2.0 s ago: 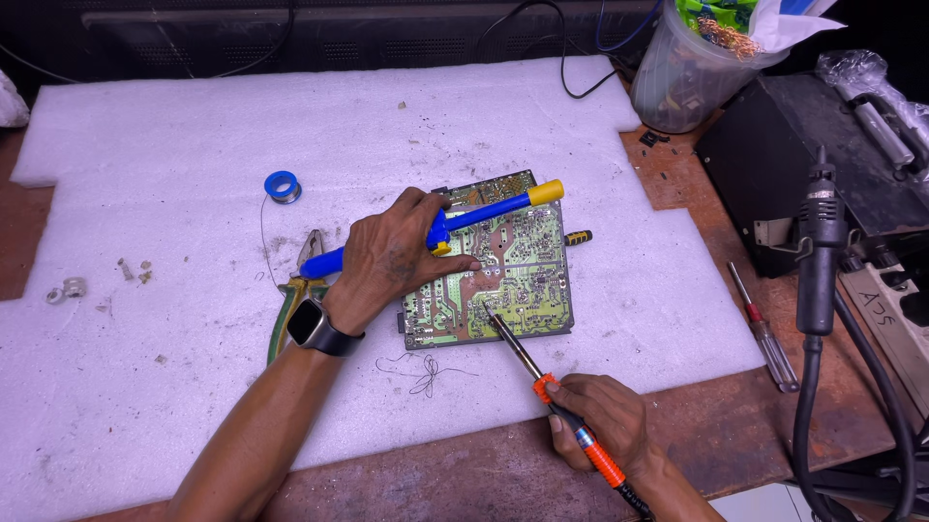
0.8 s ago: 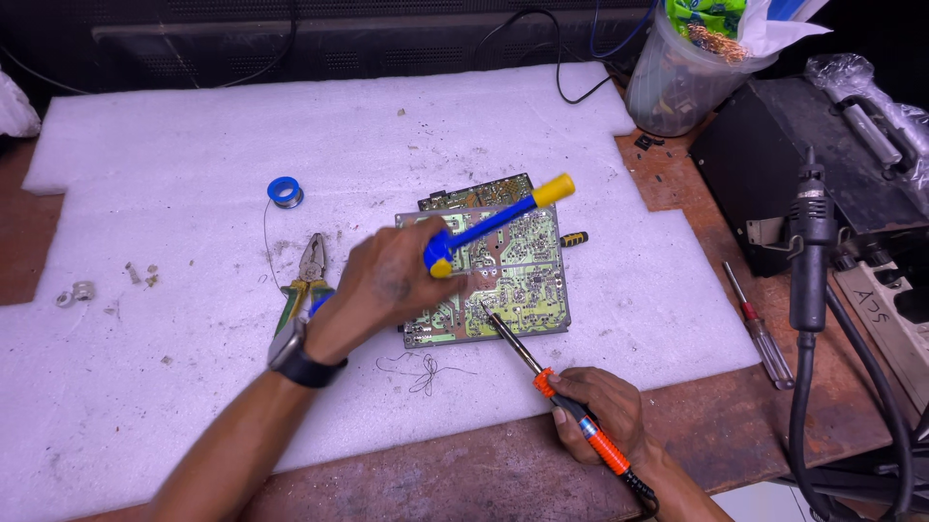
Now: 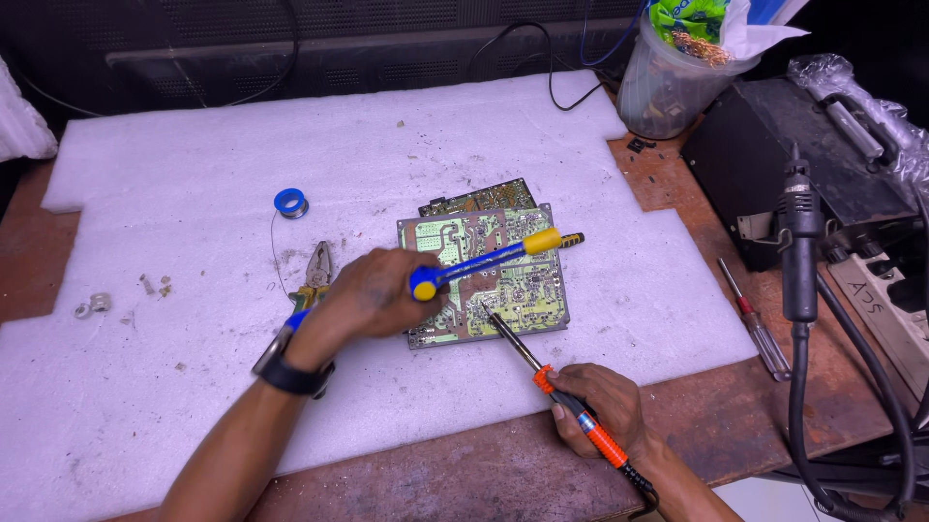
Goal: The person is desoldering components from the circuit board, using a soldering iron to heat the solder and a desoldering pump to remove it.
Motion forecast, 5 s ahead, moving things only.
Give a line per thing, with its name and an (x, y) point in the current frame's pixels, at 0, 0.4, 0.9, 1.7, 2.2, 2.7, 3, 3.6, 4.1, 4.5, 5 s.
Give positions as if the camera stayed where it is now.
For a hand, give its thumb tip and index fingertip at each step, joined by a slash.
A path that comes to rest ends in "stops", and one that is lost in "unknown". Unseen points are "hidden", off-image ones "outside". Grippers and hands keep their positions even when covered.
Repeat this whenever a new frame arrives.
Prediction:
blue and yellow desoldering pump: (427, 280) (451, 279) (453, 279) (456, 282) (452, 282) (437, 260) (404, 194) (419, 183) (422, 204) stops
orange-handled soldering iron: (546, 380) (548, 378) (548, 376) (548, 377) (551, 376) (550, 376) (544, 380) (539, 383) (536, 381) (541, 379) (581, 321)
left hand: (442, 305)/(438, 299) (458, 302)/(455, 303) (464, 297)/(456, 302) (459, 301)/(459, 304) (458, 308)/(462, 303) (474, 287)/(447, 285) (434, 194)/(432, 202) (422, 192)/(438, 157) (424, 228)/(444, 175) (423, 231)/(447, 182) (416, 228)/(444, 175)
right hand: (561, 403)/(554, 380) (566, 400)/(556, 376) (563, 402)/(557, 375) (563, 400)/(558, 375) (567, 395)/(564, 372) (567, 398)/(564, 373) (556, 404)/(553, 381) (551, 408)/(545, 384) (539, 401)/(546, 381) (548, 400)/(547, 377) (595, 327)/(588, 300)

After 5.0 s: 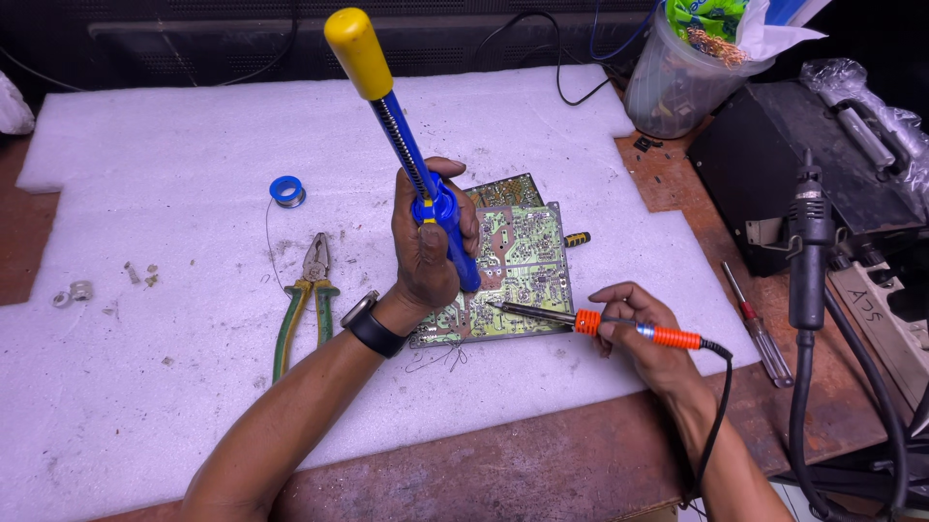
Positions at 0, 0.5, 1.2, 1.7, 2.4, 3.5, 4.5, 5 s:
blue and yellow desoldering pump: (434, 206) (433, 206) (437, 208) (419, 191) (412, 188) (420, 193) (471, 254) (434, 206)
orange-handled soldering iron: (586, 322) (580, 340) (555, 377) (550, 380) (549, 380) (547, 382) (574, 370) (583, 345)
left hand: (431, 224)/(458, 168) (429, 227)/(454, 171) (437, 235)/(461, 179) (413, 216)/(441, 167) (401, 212)/(431, 165) (407, 215)/(442, 171) (493, 281)/(498, 236) (470, 249)/(438, 214)
right hand: (601, 329)/(594, 301) (590, 351)/(590, 330) (566, 393)/(566, 378) (557, 399)/(560, 383) (556, 399)/(559, 384) (554, 402)/(553, 387) (584, 385)/(586, 372) (592, 370)/(602, 345)

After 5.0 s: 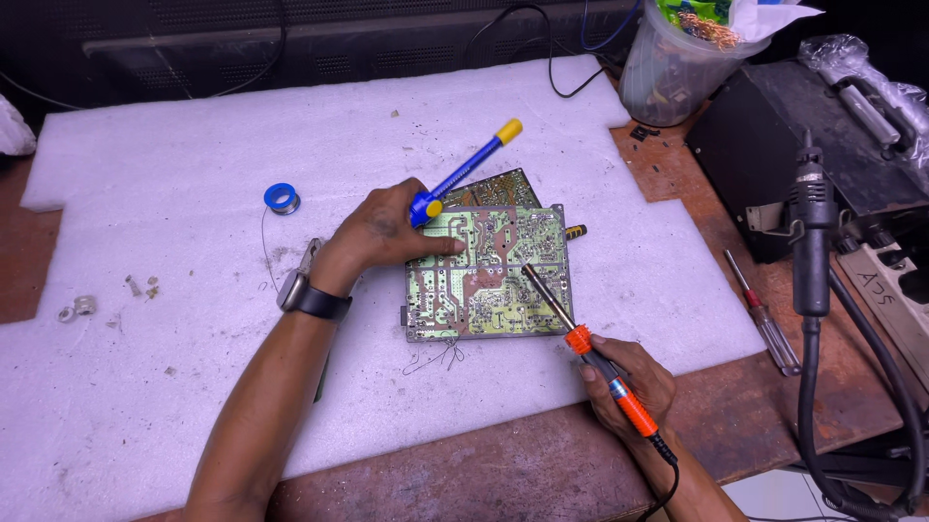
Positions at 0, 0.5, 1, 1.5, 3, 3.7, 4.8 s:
blue and yellow desoldering pump: (424, 207) (435, 204) (427, 204) (422, 209) (458, 263) stops
orange-handled soldering iron: (579, 341) (575, 362) (577, 368) (566, 372) (554, 376) (544, 376) (544, 377)
left hand: (461, 248)/(429, 215) (465, 257)/(438, 207) (457, 254)/(431, 210) (453, 254)/(429, 213) (468, 308)/(465, 253) stops
right hand: (589, 366)/(598, 341) (590, 382)/(590, 362) (594, 383)/(590, 364) (581, 388)/(576, 371) (566, 395)/(559, 381) (554, 395)/(547, 383) (553, 394)/(549, 382)

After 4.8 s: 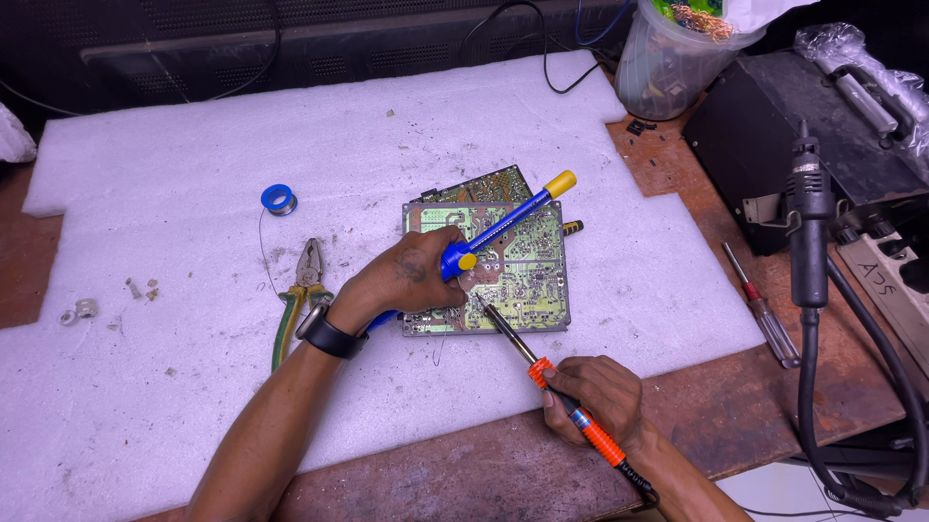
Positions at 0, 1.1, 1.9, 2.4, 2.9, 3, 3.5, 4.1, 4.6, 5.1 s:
blue and yellow desoldering pump: (457, 258) (459, 257) (463, 260) (459, 261) (445, 265) (446, 259) (432, 234) (400, 208) stops
left hand: (463, 302)/(459, 257) (463, 300)/(461, 253) (466, 297)/(462, 255) (466, 307)/(463, 259) (478, 288)/(450, 276) (477, 280)/(451, 271) (471, 246)/(461, 232) (442, 225)/(408, 192) (437, 233)/(406, 213) (437, 234)/(404, 214)

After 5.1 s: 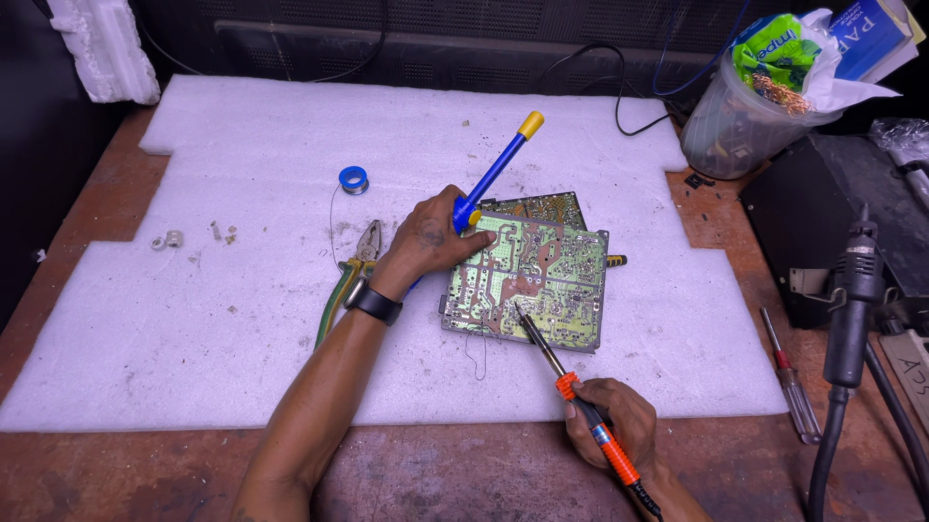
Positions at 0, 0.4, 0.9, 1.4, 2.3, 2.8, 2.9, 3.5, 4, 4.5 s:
blue and yellow desoldering pump: (466, 210) (465, 211) (461, 204) (493, 266) (439, 214) stops
left hand: (493, 237)/(466, 213) (491, 237)/(466, 215) (484, 228)/(463, 198) (490, 312)/(490, 278) (477, 204)/(448, 200) (465, 189)/(453, 227) (463, 189)/(455, 227) (469, 196)/(455, 230) stops

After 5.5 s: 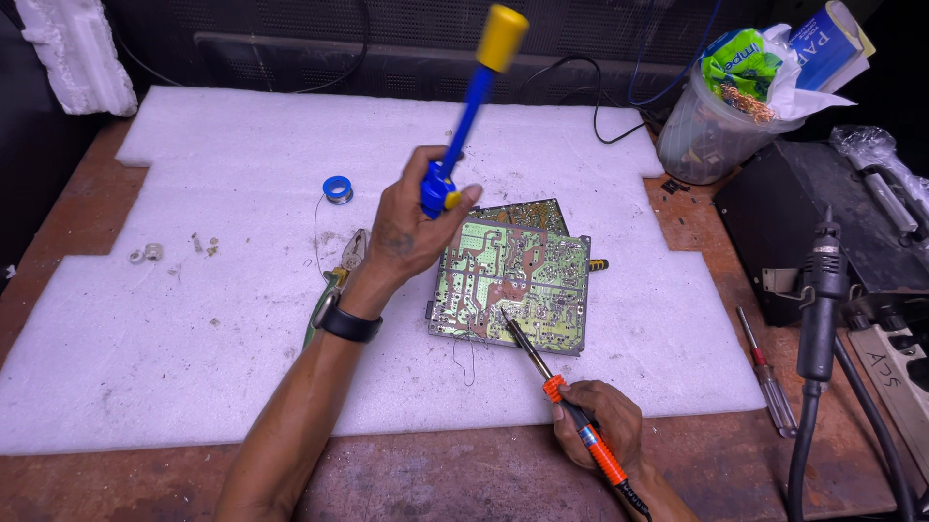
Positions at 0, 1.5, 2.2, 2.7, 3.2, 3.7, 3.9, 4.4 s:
blue and yellow desoldering pump: (437, 190) (429, 247) stops
left hand: (477, 192)/(459, 163) (437, 250)/(426, 240) (436, 249)/(427, 239) (431, 253)/(425, 238) (433, 249)/(425, 239) (435, 248)/(425, 243) (434, 249)/(425, 241) (430, 260)/(427, 240)

